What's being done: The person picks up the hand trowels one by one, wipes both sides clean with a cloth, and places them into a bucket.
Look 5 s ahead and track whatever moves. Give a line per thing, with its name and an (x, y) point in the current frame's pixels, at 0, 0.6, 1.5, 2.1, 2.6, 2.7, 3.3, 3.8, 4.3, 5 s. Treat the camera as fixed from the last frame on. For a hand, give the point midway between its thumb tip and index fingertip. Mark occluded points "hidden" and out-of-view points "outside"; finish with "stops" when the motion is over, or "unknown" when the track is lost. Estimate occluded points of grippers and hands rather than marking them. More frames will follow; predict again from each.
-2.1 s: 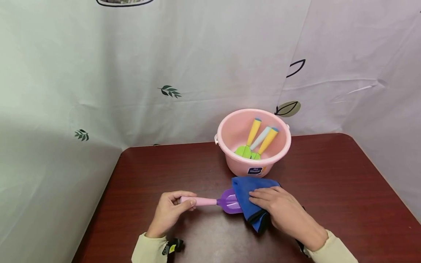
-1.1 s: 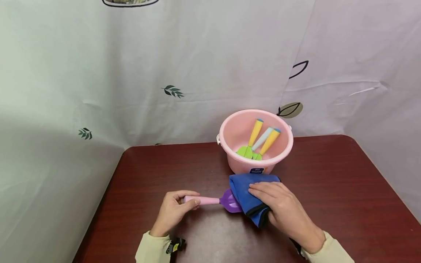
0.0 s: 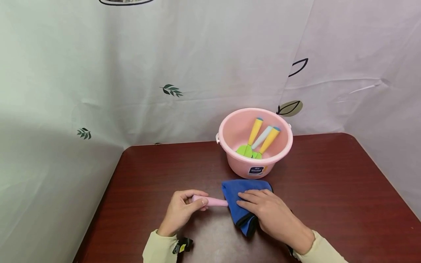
purple trowel with pink handle: (226, 203) (222, 202) (215, 199) (213, 196) (214, 194) (215, 194) (217, 192) (221, 195) stops
blue cloth with black trim: (247, 203) (251, 201) (260, 198) (263, 195) (267, 191) (267, 190) (265, 190) (259, 191) (254, 192) (249, 193)
left hand: (204, 202) (199, 200) (191, 198) (188, 195) (190, 197) (191, 197) (194, 204) (200, 203) stops
right hand: (244, 208) (250, 207) (261, 201) (269, 196) (275, 192) (277, 192) (277, 190) (270, 191) (264, 191) (259, 192)

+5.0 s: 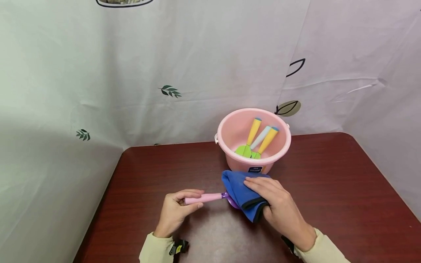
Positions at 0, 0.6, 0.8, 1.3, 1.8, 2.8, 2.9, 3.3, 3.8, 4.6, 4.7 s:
blue cloth with black trim: (247, 193) (246, 197) (245, 198) (244, 199) (246, 200) (260, 197) (260, 197) (259, 193) (250, 192) (244, 197) (245, 197)
left hand: (198, 203) (198, 206) (198, 205) (197, 206) (196, 208) (188, 207) (187, 207) (187, 206) (193, 205) stops
right hand: (257, 192) (254, 197) (253, 198) (249, 203) (250, 205) (264, 201) (266, 200) (269, 194) (257, 194) (248, 201) (249, 201)

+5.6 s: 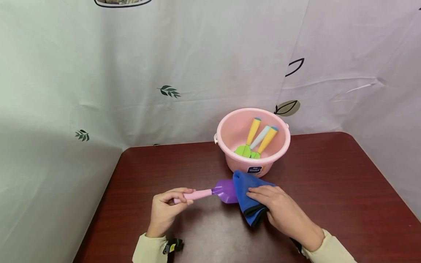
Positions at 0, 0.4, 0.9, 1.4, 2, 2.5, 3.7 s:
purple trowel with pink handle: (211, 192) (207, 191) (202, 191) (197, 174) (213, 134) (226, 133) (231, 139)
blue cloth with black trim: (254, 196) (257, 197) (259, 204) (263, 201) (277, 196) (300, 198) (304, 186)
left hand: (184, 205) (180, 204) (176, 199) (167, 181) (189, 135) (213, 125) (231, 124)
right hand: (258, 201) (260, 201) (267, 199) (274, 197) (287, 192) (300, 187) (296, 166)

